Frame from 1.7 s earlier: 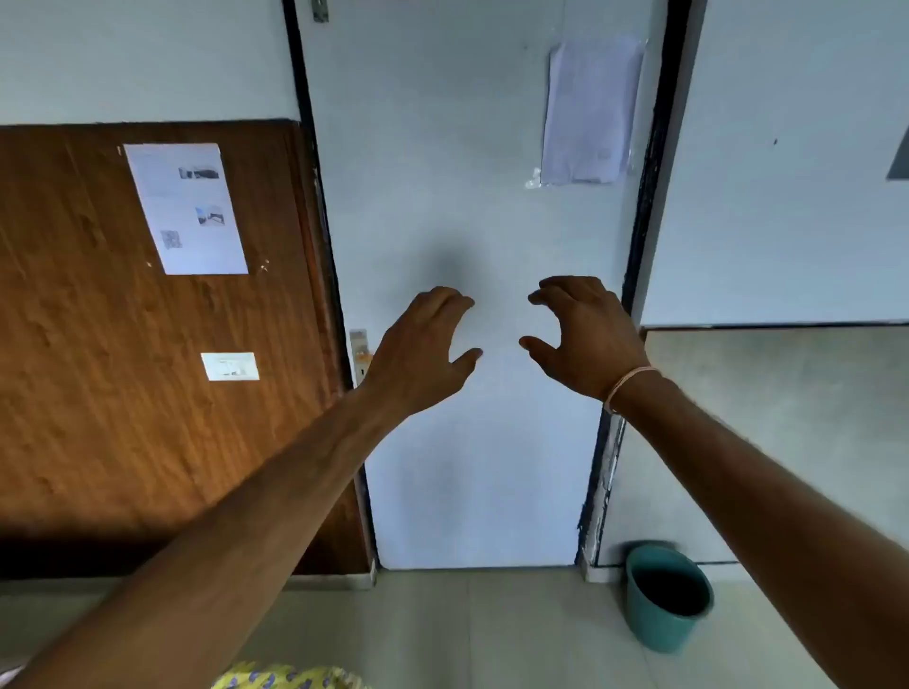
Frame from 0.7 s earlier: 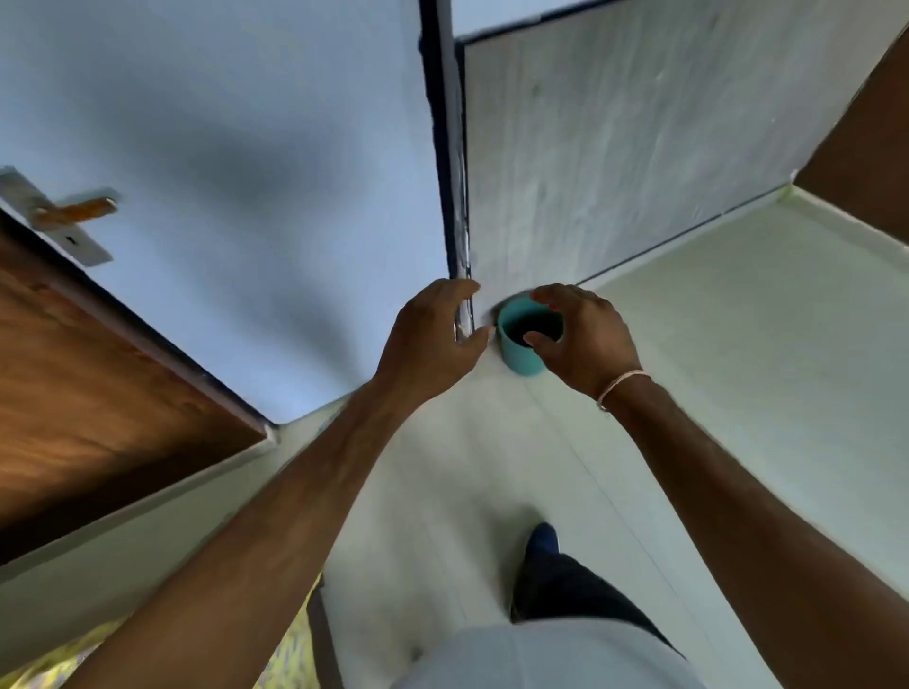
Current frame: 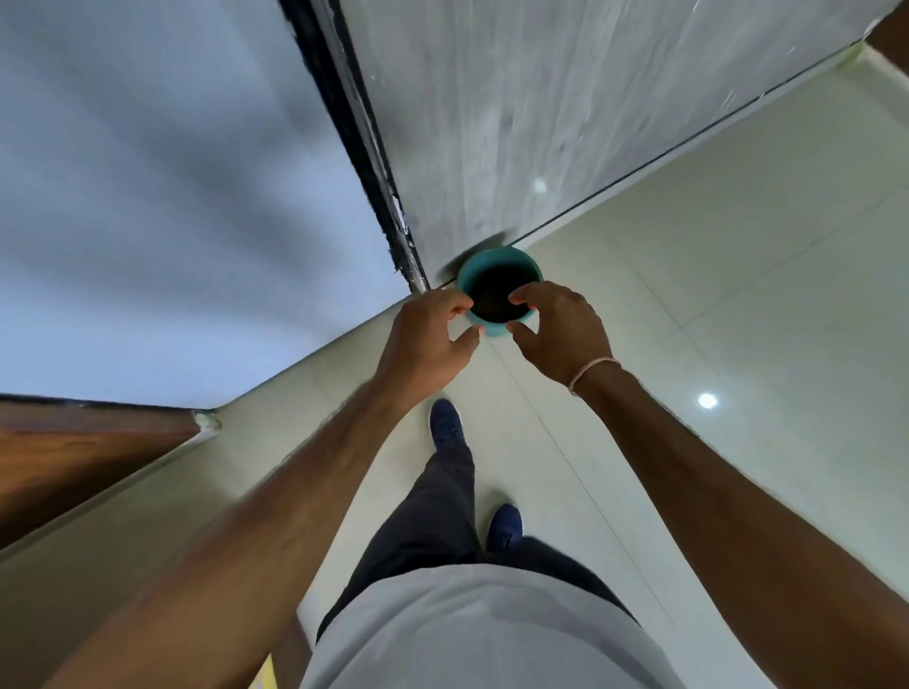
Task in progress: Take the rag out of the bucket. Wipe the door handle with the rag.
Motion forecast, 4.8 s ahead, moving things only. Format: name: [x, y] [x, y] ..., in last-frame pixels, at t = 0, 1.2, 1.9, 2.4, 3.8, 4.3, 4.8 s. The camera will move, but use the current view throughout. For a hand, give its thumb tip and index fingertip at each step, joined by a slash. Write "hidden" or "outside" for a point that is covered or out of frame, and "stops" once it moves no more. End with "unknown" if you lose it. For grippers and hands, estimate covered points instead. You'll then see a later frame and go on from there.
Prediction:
brown rag: hidden [489, 302] [513, 240] [519, 204] outside outside outside
left hand: [478, 331]/[467, 305] [476, 308]/[471, 294] [497, 229]/[499, 240] [514, 205]/[510, 201] outside outside outside
right hand: [509, 325]/[515, 295] [495, 296]/[498, 292] [519, 248]/[518, 245] [540, 210]/[550, 201] outside outside outside

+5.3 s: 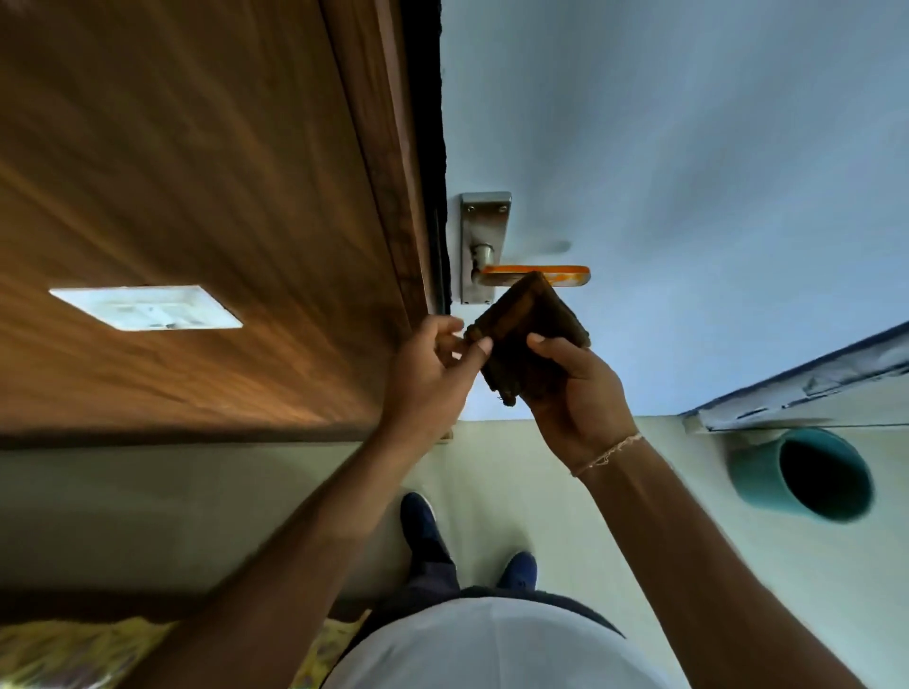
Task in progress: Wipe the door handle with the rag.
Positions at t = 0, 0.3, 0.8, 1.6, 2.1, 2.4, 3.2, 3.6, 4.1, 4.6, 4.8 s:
brown rag: [527, 334] [575, 296] [513, 269] [517, 275] [548, 272] [523, 276] [508, 263] [532, 261] [542, 262] [514, 260] [551, 264]
left hand: [482, 340]/[463, 326] [478, 325]/[452, 284] [448, 315]/[415, 244] [436, 305]/[406, 242] [434, 306]/[403, 239] [438, 307]/[404, 242] [429, 306]/[403, 240] stops
right hand: [531, 348]/[525, 326] [570, 316]/[568, 267] [514, 302]/[491, 250] [507, 303]/[488, 246] [541, 292]/[526, 245] [500, 330]/[492, 250] [491, 274]/[488, 280] [513, 273]/[506, 276] [515, 276]/[508, 277] [489, 277]/[481, 270] [539, 275]/[533, 266]

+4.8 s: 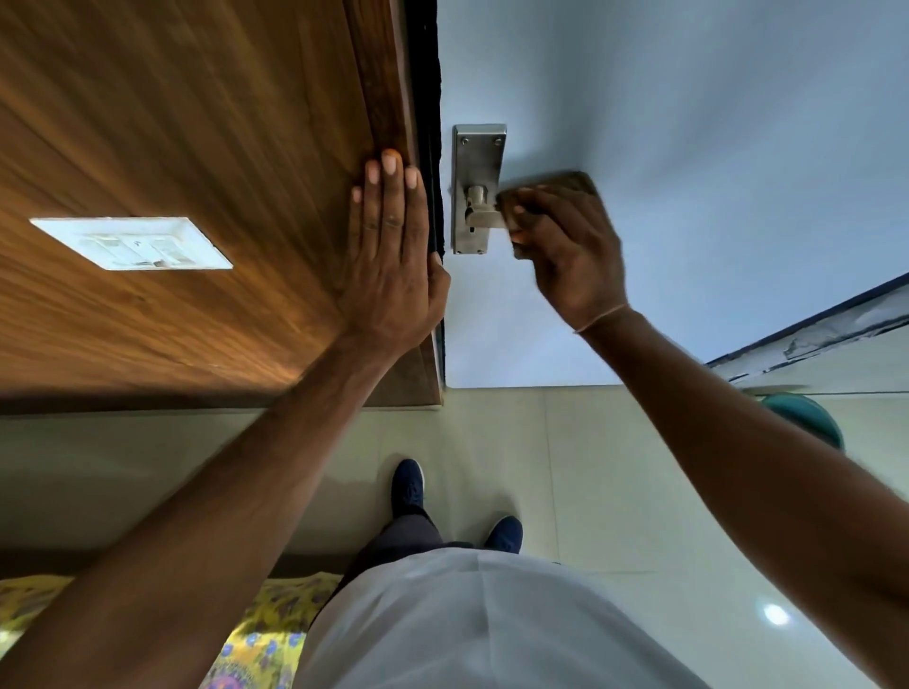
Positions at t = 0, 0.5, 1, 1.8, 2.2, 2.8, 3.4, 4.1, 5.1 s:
brown rag: [545, 203] [561, 201] [557, 216] [541, 247] [527, 247] [521, 271] [491, 292] [506, 244] [560, 228]
right hand: [534, 214]/[527, 205] [550, 215]/[542, 207] [553, 228]/[541, 190] [554, 256]/[555, 234] [535, 250]/[534, 219] [547, 263]/[520, 244] [513, 286]/[485, 275] [544, 251]/[505, 225] [579, 236]/[578, 197]

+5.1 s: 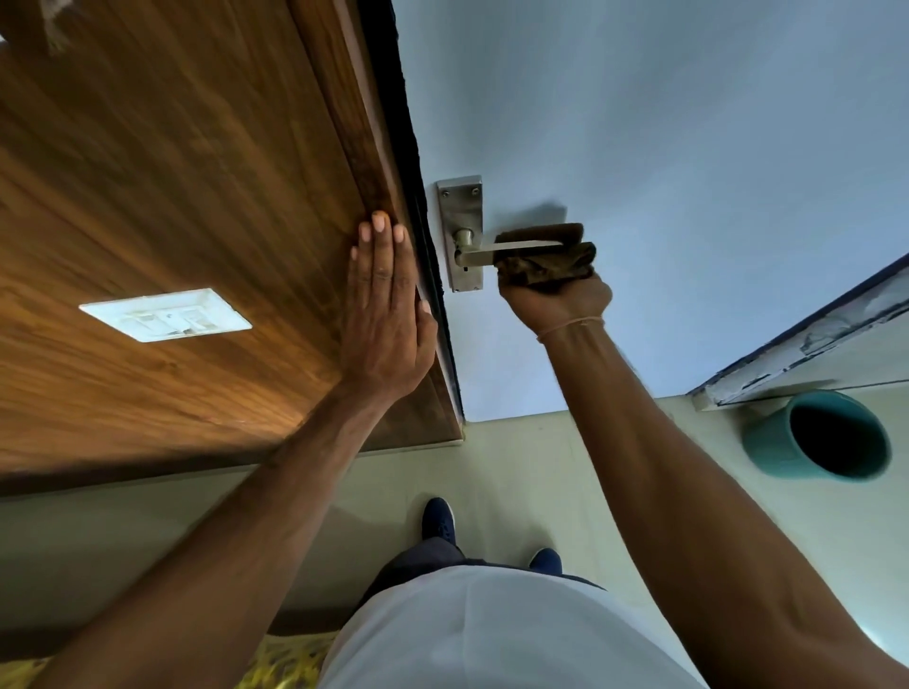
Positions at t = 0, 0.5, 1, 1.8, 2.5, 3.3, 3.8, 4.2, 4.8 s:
brown rag: [544, 257] [540, 259] [516, 241] [483, 249] [465, 251] [469, 250] [458, 248] [492, 256] [460, 240]
right hand: [563, 261]/[554, 227] [561, 250]/[537, 245] [532, 231]/[525, 238] [491, 253]/[475, 227] [467, 256]/[453, 232] [474, 260]/[477, 231] [442, 262]/[453, 273] [495, 255]/[492, 230] [450, 252]/[445, 258]

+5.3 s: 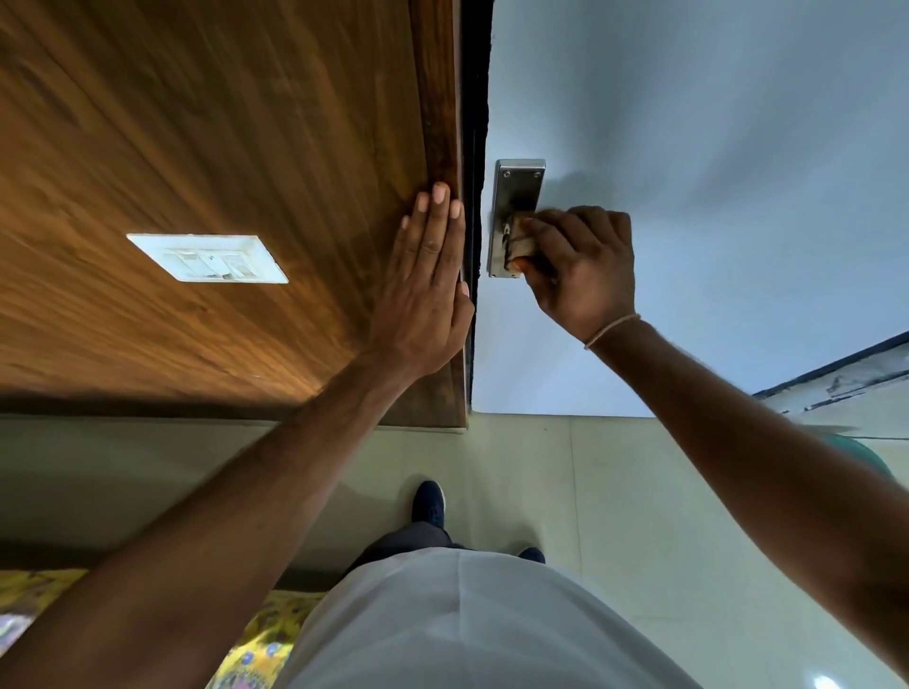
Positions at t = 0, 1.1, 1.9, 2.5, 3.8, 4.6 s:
brown rag: [527, 240] [548, 240] [554, 245] [590, 279] [533, 263] [499, 282]
right hand: [527, 246]/[536, 217] [553, 247]/[557, 227] [543, 250]/[548, 230] [598, 255]/[598, 242] [545, 274]/[544, 245] [523, 273]/[518, 246]

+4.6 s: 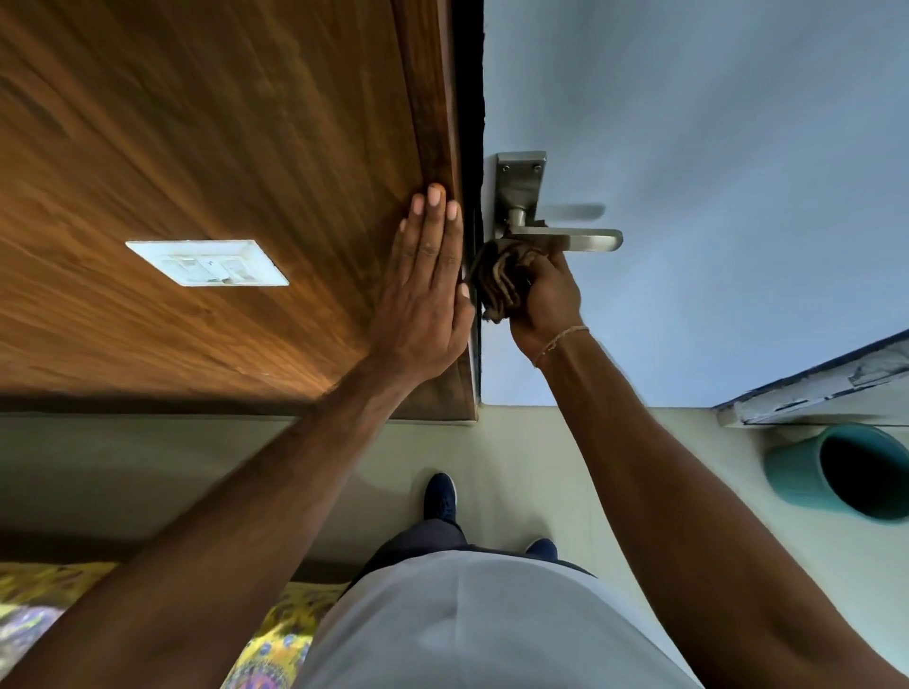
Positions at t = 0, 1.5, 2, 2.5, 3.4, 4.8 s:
brown rag: [503, 278] [550, 245] [590, 242] [559, 240] [556, 248] [516, 268]
right hand: [527, 269]/[521, 241] [556, 271]/[568, 237] [596, 246]/[598, 208] [567, 240]/[566, 206] [558, 239]/[542, 250] [511, 266]/[531, 251]

